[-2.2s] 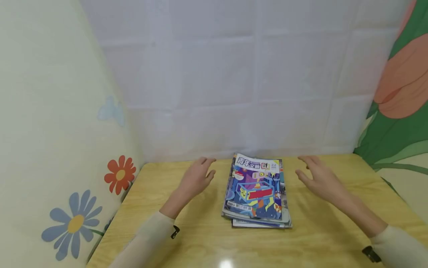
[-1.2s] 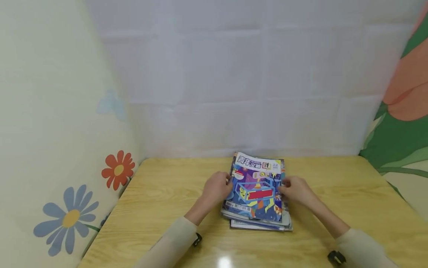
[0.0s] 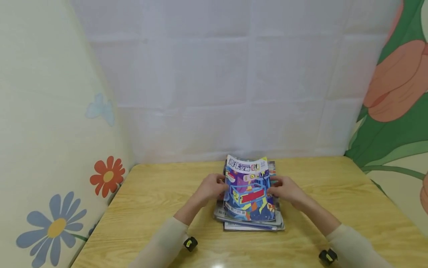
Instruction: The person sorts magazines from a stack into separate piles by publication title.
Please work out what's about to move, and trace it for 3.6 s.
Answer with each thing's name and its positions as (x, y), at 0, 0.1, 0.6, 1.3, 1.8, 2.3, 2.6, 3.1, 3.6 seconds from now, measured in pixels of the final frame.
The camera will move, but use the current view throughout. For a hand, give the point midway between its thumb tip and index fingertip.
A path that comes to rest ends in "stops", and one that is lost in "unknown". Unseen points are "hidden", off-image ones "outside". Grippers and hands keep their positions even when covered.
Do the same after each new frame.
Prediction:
purple illustrated magazine: (248, 189) (249, 189) (250, 184) (261, 177) (280, 177) (298, 177) (306, 178) (315, 179) (317, 182)
left hand: (214, 182) (215, 182) (214, 175) (221, 171) (238, 171) (257, 176) (267, 178) (282, 185) (283, 185)
right hand: (254, 184) (254, 184) (256, 181) (271, 177) (290, 176) (307, 177) (314, 175) (322, 177) (322, 175)

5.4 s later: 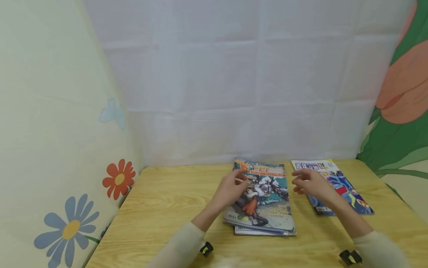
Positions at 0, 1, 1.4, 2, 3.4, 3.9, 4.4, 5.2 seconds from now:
comic magazine with orange title: (259, 194) (260, 195) (259, 193) (259, 193) (255, 182) (251, 179) (237, 182) (206, 184)
left hand: (233, 175) (218, 183) (218, 182) (221, 184) (217, 167) (211, 166) (197, 171) (171, 177)
right hand: (277, 177) (272, 189) (272, 187) (271, 185) (270, 177) (267, 171) (256, 174) (223, 175)

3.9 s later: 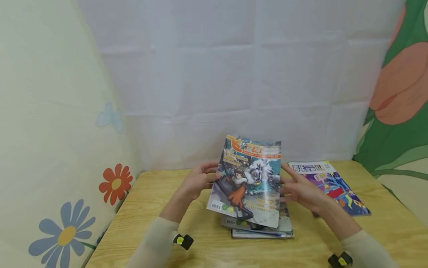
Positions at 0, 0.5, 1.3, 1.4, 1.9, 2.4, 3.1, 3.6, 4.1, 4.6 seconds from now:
comic magazine with orange title: (248, 181) (235, 184) (204, 187) (200, 189) (182, 197) stops
left hand: (208, 168) (195, 174) (168, 180) (165, 182) (149, 193) (146, 196) (143, 190) (163, 181) (183, 180) (197, 183)
right hand: (265, 173) (253, 176) (220, 178) (217, 180) (199, 186) (196, 188) (197, 183) (211, 180) (230, 182) (248, 184)

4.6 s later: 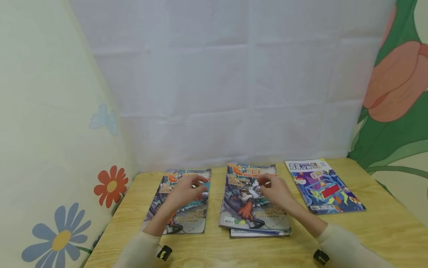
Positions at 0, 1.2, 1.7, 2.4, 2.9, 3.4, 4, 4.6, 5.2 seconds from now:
comic magazine with orange title: (253, 195) (253, 195) (253, 195) (254, 195) (253, 195) (251, 193) (246, 191) (225, 192) (199, 196)
left hand: (195, 183) (211, 192) (213, 191) (213, 189) (212, 188) (211, 186) (203, 186) (182, 190) (158, 193)
right hand: (245, 183) (265, 191) (265, 192) (266, 189) (266, 188) (264, 187) (261, 183) (239, 183) (212, 188)

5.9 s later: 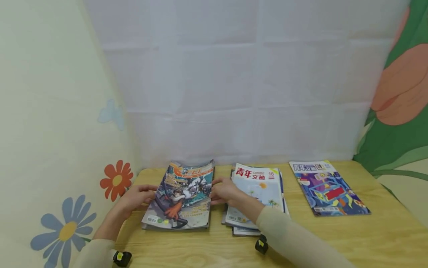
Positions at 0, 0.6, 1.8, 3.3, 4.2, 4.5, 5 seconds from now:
white magazine with red title: (256, 196) (256, 196) (256, 196) (256, 196) (261, 195) (261, 195) (268, 197)
left hand: (145, 190) (144, 192) (163, 183) (211, 182) (217, 190) (217, 191) (222, 191)
right hand: (197, 188) (196, 192) (223, 183) (268, 176) (265, 193) stops

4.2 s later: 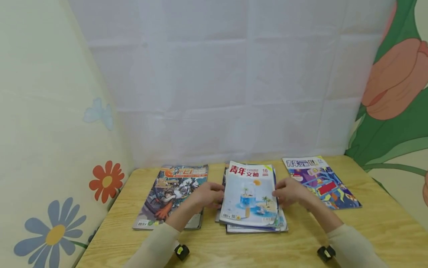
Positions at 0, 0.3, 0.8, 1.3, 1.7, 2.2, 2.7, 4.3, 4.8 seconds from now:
white magazine with red title: (249, 193) (250, 193) (253, 194) (254, 187) (260, 177) (254, 167) (260, 168) (317, 175) (319, 177)
left hand: (211, 189) (211, 189) (216, 189) (218, 183) (219, 178) (213, 172) (220, 172) (281, 186) (286, 187)
right hand: (259, 191) (259, 191) (261, 189) (261, 187) (256, 169) (264, 173) (270, 172) (323, 176) (329, 177)

